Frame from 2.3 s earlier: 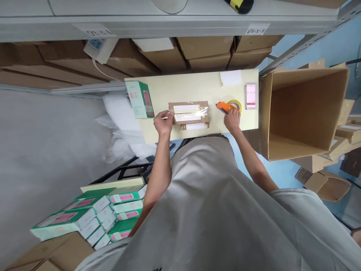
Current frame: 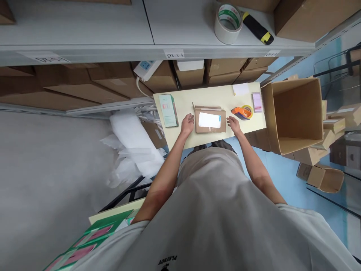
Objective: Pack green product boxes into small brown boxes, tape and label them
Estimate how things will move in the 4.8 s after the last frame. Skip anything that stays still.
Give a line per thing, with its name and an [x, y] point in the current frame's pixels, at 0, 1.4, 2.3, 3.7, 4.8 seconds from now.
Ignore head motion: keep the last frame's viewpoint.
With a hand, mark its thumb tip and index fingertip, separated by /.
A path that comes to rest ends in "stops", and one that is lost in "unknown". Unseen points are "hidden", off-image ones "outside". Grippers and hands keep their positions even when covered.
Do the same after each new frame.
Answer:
small brown cardboard box: [210, 120] [210, 115] [210, 116] [189, 163] [138, 265]
left hand: [193, 120]/[194, 113] [202, 124]/[203, 126] [202, 129]/[204, 126] [189, 186]/[183, 185] outside
right hand: [228, 119]/[226, 116] [222, 108]/[218, 102] [220, 108]/[220, 103] [206, 145]/[206, 145] [140, 242]/[146, 234]

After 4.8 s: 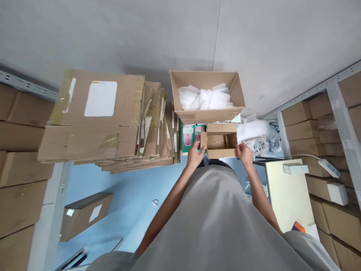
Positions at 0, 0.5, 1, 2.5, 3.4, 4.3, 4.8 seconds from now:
small brown cardboard box: [221, 141] [222, 134] [222, 134] [221, 140] [220, 141] [228, 149] [266, 179]
large open carton of foam wrap: [208, 96] [203, 95] [203, 97] [195, 90] stops
bunch of white foam wrap: hidden hidden [214, 102] [222, 140] [219, 140] [228, 149] [266, 178]
left hand: [204, 146]/[202, 143] [197, 102]/[197, 97] [200, 103]/[203, 100] [210, 139]/[214, 133] [219, 145]/[219, 147] [209, 143]/[206, 143] [257, 164]/[254, 163]
right hand: [238, 145]/[237, 148] [219, 98]/[219, 98] [206, 101]/[208, 100] [230, 140]/[230, 141] [222, 144]/[222, 145] [244, 159]/[242, 160] [275, 196]/[271, 196]

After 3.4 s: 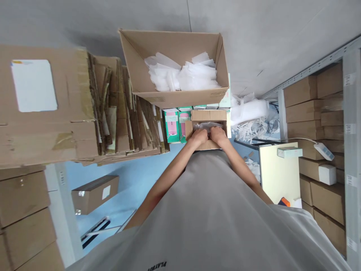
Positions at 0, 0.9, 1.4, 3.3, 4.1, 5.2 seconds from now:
small brown cardboard box: [209, 129] [217, 139] [256, 167] [284, 181] stops
green product box: [289, 152] [289, 152] [289, 152] hidden [291, 185] [280, 180]
bunch of white foam wrap: [208, 129] [217, 139] [256, 166] [274, 179] hidden hidden
left hand: [208, 134]/[208, 136] [195, 133]/[192, 133] [247, 154]/[245, 152] unknown
right hand: [211, 133]/[211, 133] [234, 149]/[233, 150] [264, 183]/[260, 182] [272, 169]/[270, 168] [287, 196]/[295, 190] [280, 191]/[279, 186]

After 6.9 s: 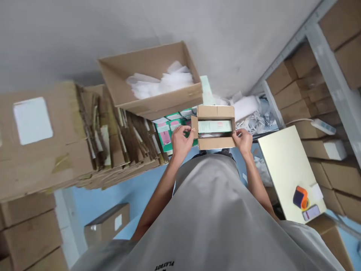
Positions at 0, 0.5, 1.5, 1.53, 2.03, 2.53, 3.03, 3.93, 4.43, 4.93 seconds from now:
small brown cardboard box: [215, 128] [198, 127] [197, 124] stops
green product box: [214, 126] [198, 126] [197, 125] [197, 125] [197, 125] [197, 125] [197, 125] [197, 125] [197, 125] hidden
large open carton of foam wrap: [152, 81] [152, 81] [148, 70] [148, 71] [166, 83] [165, 81] [163, 80] [154, 73] stops
bunch of white foam wrap: hidden hidden hidden hidden hidden [179, 83] [179, 87] [155, 61] [147, 51] [195, 120]
left hand: [193, 129]/[192, 131] [177, 135]/[178, 138] [150, 72]/[148, 84] [151, 73]/[150, 85] [171, 101]/[169, 102] [177, 100]/[172, 102] [180, 101]/[173, 103] [146, 56]/[150, 67] [124, 51]/[129, 65] [186, 123]/[185, 122]
right hand: [235, 132]/[234, 134] [217, 125]/[219, 129] [160, 68]/[169, 72] [160, 70]/[169, 74] [182, 88]/[187, 94] [184, 92]/[181, 88] [182, 85]/[180, 79] [157, 53]/[165, 60] [168, 47]/[173, 54] [206, 118]/[204, 119]

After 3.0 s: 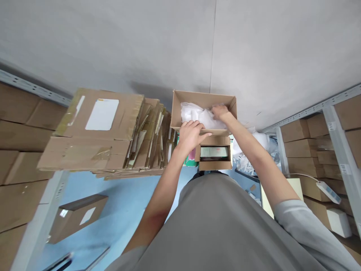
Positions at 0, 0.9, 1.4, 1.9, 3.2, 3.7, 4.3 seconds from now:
bunch of white foam wrap: [211, 118] [209, 108] [211, 106] [216, 150] [214, 148] [216, 151] [215, 152]
left hand: [211, 133]/[205, 132] [208, 107]/[204, 109] [200, 107]/[195, 110] [208, 151]/[208, 150] [206, 148]/[205, 144] [212, 155]/[213, 145] [212, 156]/[214, 150]
right hand: [214, 118]/[214, 113] [215, 105]/[215, 107] [224, 107]/[225, 109] [225, 151]/[223, 151] [219, 154]/[221, 152] stops

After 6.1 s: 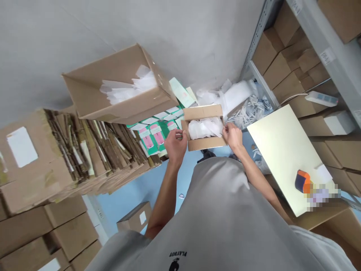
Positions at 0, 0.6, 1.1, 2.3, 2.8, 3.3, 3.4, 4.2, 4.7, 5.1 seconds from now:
small brown cardboard box: [204, 128] [283, 149] [289, 149] [294, 155] [295, 156] [296, 155] [294, 154] [292, 156] [293, 156] [298, 159]
orange and blue tape dispenser: [303, 182] [303, 182] [303, 182] [303, 182] [303, 182] [303, 182] [303, 182] [303, 182] [305, 182] [295, 179]
bunch of white foam wrap: [205, 128] [282, 149] [286, 149] [293, 155] [296, 159] [295, 158] [295, 157] hidden hidden hidden
left hand: [184, 132]/[183, 133] [273, 138]/[271, 139] [283, 136]/[282, 137] [285, 147]/[286, 147] [287, 155]/[287, 153] [283, 153]/[289, 144] [283, 150]/[289, 135] [285, 146]/[286, 146] [287, 146]/[289, 145] [296, 153]/[299, 154]
right hand: [226, 128]/[225, 129] [290, 162]/[287, 161] [292, 164]/[288, 163] [290, 161]/[284, 160] [289, 160]/[282, 161] [295, 169]/[300, 164] [296, 164]/[306, 161] [301, 165]/[301, 164] [307, 176]/[303, 173] [292, 180]/[293, 179]

